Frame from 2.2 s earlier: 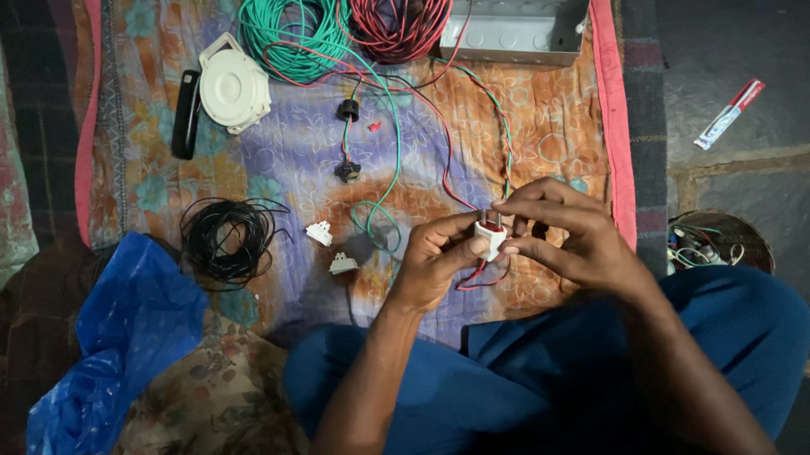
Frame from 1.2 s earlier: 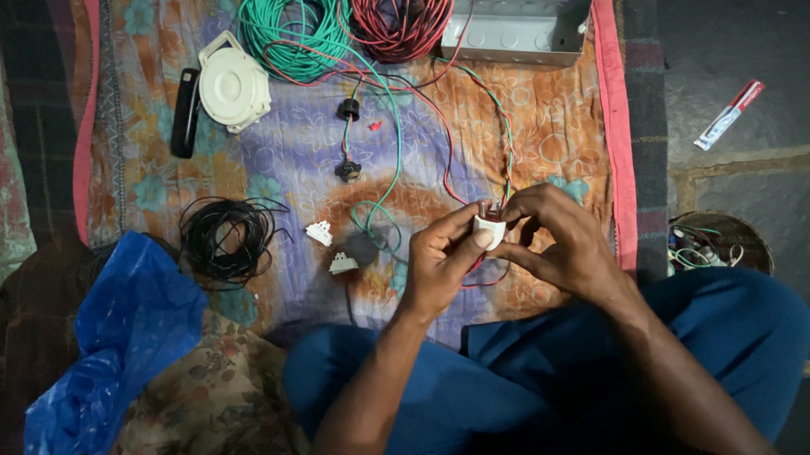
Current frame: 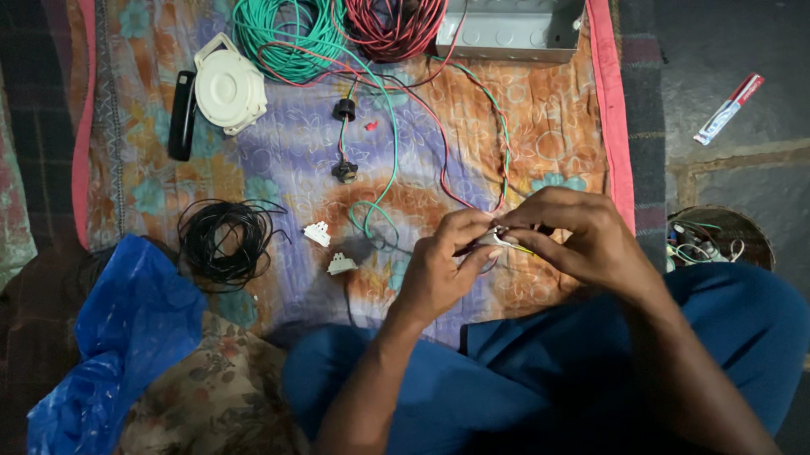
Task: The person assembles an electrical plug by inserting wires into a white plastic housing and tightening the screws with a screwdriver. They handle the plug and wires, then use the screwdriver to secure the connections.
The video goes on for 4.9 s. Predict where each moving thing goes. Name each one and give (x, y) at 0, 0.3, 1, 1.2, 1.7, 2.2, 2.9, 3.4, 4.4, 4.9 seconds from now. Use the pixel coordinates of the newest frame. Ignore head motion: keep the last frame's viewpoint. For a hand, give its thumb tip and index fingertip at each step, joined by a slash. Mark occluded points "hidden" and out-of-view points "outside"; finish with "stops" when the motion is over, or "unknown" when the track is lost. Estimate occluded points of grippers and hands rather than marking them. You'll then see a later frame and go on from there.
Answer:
white plastic plug housing half: (495, 238) (499, 236) (497, 238) (497, 238) (496, 234) (489, 231) (492, 246) (489, 248) (459, 211) (476, 215)
white plastic plug cover half: (494, 241) (498, 240) (495, 242) (495, 242) (496, 237) (487, 234) (491, 249) (488, 250) (458, 211) (476, 215)
red two-pin plug insert with attached wires: (500, 231) (503, 232) (503, 231) (503, 232) (497, 225) (491, 220) (500, 236) (498, 236) (453, 195) (454, 212)
left hand: (496, 251)/(482, 217) (498, 248)/(493, 215) (499, 248)/(494, 216) (504, 247)/(495, 216) (498, 242)/(492, 217) (486, 237)/(487, 210) (481, 246)/(488, 202) (482, 249)/(494, 211) (452, 210)/(442, 184) (464, 224)/(463, 194)
right hand: (517, 239)/(507, 222) (518, 232)/(510, 221) (520, 232)/(514, 220) (516, 228)/(513, 218) (515, 228)/(508, 215) (535, 208)/(525, 195) (514, 241)/(499, 218) (513, 243)/(500, 223) (459, 248)/(470, 230) (502, 228)/(503, 217)

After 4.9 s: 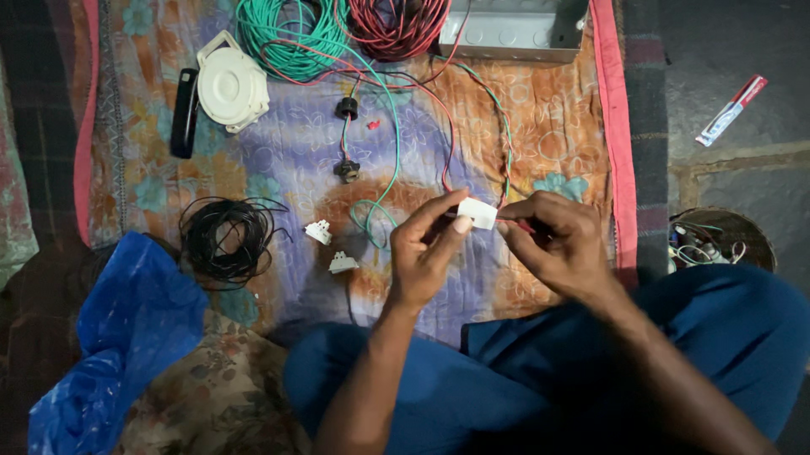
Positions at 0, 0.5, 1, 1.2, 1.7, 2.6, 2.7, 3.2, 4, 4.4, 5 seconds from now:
white plastic plug housing half: (477, 214) (494, 227) (505, 233) (500, 234) (489, 232) (485, 233) (485, 233) (487, 235) (486, 237) (488, 237) (497, 234)
white plastic plug cover half: (477, 214) (493, 231) (507, 238) (504, 241) (497, 242) (507, 247) stops
red two-pin plug insert with attached wires: (456, 211) (473, 230) (488, 244) (483, 245) (479, 245) (470, 234) (470, 234) (470, 238) (474, 238) stops
left hand: (465, 223)/(464, 193) (484, 243)/(474, 210) (479, 252)/(485, 230) (470, 249)/(475, 235) (470, 248)/(464, 234) (459, 238)/(456, 221) (458, 238)/(458, 223) (458, 241)/(458, 226) (458, 247)/(461, 229) (461, 253)/(465, 238) (460, 240)/(470, 233)
right hand: (504, 227)/(505, 216) (504, 244)/(499, 213) (520, 244)/(512, 222) (522, 247)/(509, 223) (516, 250)/(504, 221) (507, 238)/(499, 219) (506, 235)/(496, 218) (504, 237)/(490, 221) (502, 237)/(489, 225) (512, 246)/(496, 229) (511, 224)/(501, 216)

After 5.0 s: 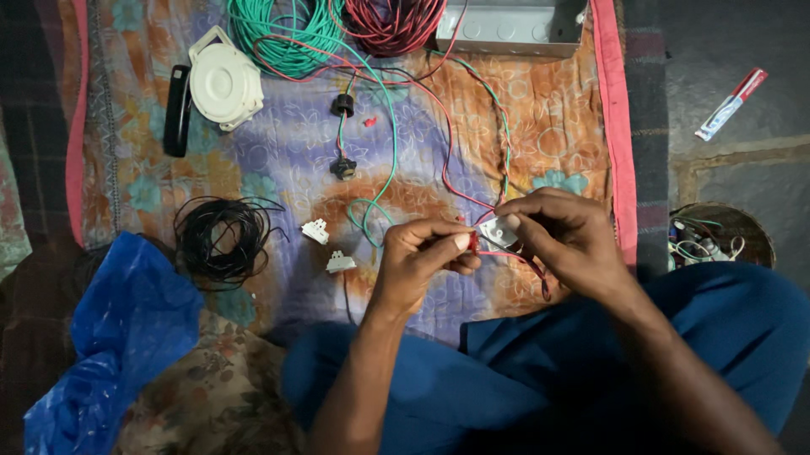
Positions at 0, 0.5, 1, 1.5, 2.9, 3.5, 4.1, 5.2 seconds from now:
white plastic plug housing half: (497, 231) (497, 234) (500, 202) (488, 211) (473, 223) (479, 224) stops
red two-pin plug insert with attached wires: (473, 241) (475, 243) (470, 239) (465, 236) (468, 227) (485, 220) (498, 217) (501, 223)
left hand: (460, 238)/(470, 230) (464, 240)/(474, 233) (460, 234)/(469, 227) (458, 228)/(465, 221) (458, 224)/(459, 206) (470, 241)/(472, 205) stops
right hand: (512, 221)/(502, 213) (514, 224)/(501, 221) (513, 197)/(504, 185) (506, 202)/(495, 190) (472, 243)/(473, 199) (486, 241)/(492, 199) (502, 234)/(500, 204) (513, 232)/(498, 199)

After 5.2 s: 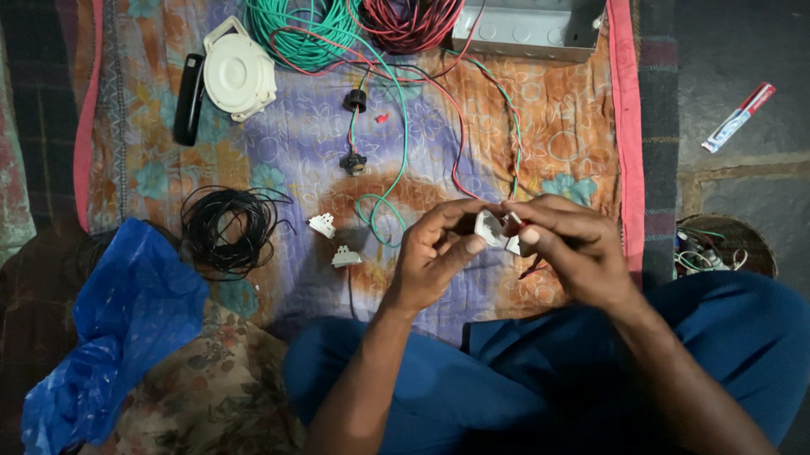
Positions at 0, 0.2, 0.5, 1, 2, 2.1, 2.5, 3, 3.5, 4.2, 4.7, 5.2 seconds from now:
white plastic plug housing half: (489, 229) (488, 229) (488, 233) (489, 238) (489, 236) (488, 239) (487, 242) (482, 241) (483, 252) hidden hidden (463, 262)
red two-pin plug insert with attached wires: (511, 225) (509, 230) (504, 235) (499, 241) (491, 226) (491, 223) (501, 227) (497, 236) (500, 245) hidden hidden (495, 250)
left hand: (480, 242)/(483, 206) (482, 246)/(485, 210) (479, 250)/(486, 212) (481, 253)/(488, 218) (474, 228)/(492, 212) (476, 230)/(486, 206) (482, 243)/(490, 222) (492, 247)/(490, 227) (493, 255)/(494, 232) (496, 251)/(491, 230) (496, 257)/(490, 239) (495, 267)/(492, 239)
right hand: (523, 234)/(509, 202) (519, 248)/(514, 197) (505, 249)/(507, 214) (499, 253)/(505, 226) (496, 239)/(498, 206) (496, 240)/(497, 208) (509, 235)/(502, 207) (513, 239)/(496, 214) (519, 243)/(506, 228) stops

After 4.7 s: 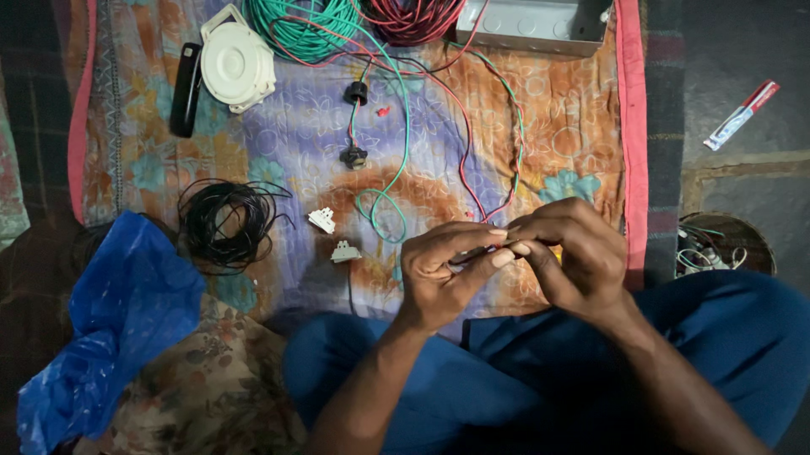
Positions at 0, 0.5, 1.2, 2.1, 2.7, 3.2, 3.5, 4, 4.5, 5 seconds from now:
white plastic plug housing half: hidden (470, 259) (455, 261) (457, 248) (445, 254) (460, 258) (464, 260) hidden hidden hidden
red two-pin plug insert with attached wires: hidden (503, 247) (512, 252) (490, 232) (478, 220) (489, 216) (489, 215) (488, 222) (491, 226) (494, 227)
left hand: (504, 254)/(499, 236) (503, 264)/(501, 236) (498, 256)/(499, 247) (503, 258)/(494, 254) (458, 215)/(470, 216) (469, 216)/(482, 216) (473, 217)/(488, 215) (473, 228)/(481, 228) (477, 235)/(486, 248) (483, 237)/(489, 230)
right hand: (517, 237)/(518, 226) (522, 236)/(514, 228) (523, 244)/(514, 234) (516, 251)/(496, 233) (483, 253)/(491, 234) (490, 243)/(499, 232) (498, 238)/(502, 225) (494, 246)/(500, 229) (497, 245)/(505, 236) (502, 246)/(499, 240)

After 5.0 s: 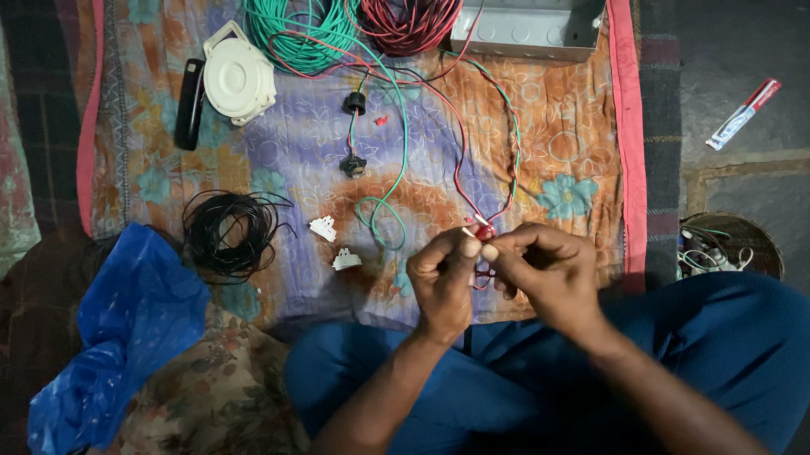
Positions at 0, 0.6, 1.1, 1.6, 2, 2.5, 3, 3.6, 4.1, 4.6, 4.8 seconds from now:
white plastic plug housing half: hidden hidden hidden (454, 207) (476, 213) (478, 216) (478, 214) (478, 216) (476, 218) stops
red two-pin plug insert with attached wires: (485, 233) (480, 229) (480, 230) (488, 207) (480, 209) (483, 210) (480, 210) (480, 212) (476, 213) (467, 210) (467, 209)
left hand: (473, 243)/(480, 235) (463, 235)/(466, 225) (464, 238)/(460, 231) (455, 219)/(441, 178) (475, 227)/(468, 202) (475, 231)/(468, 206) (475, 230)/(468, 204) (479, 234)/(468, 215) (468, 228)/(462, 216) (456, 221)/(455, 210) (456, 219)/(455, 208)
right hand: (493, 251)/(490, 245) (492, 245)/(488, 223) (490, 245)/(486, 236) (498, 220)/(496, 218) (490, 224)/(489, 217) (493, 225)/(494, 214) (493, 225)/(499, 212) (490, 227)/(497, 215) (488, 233)/(494, 212) (484, 237)/(497, 215) (477, 241)/(492, 222)

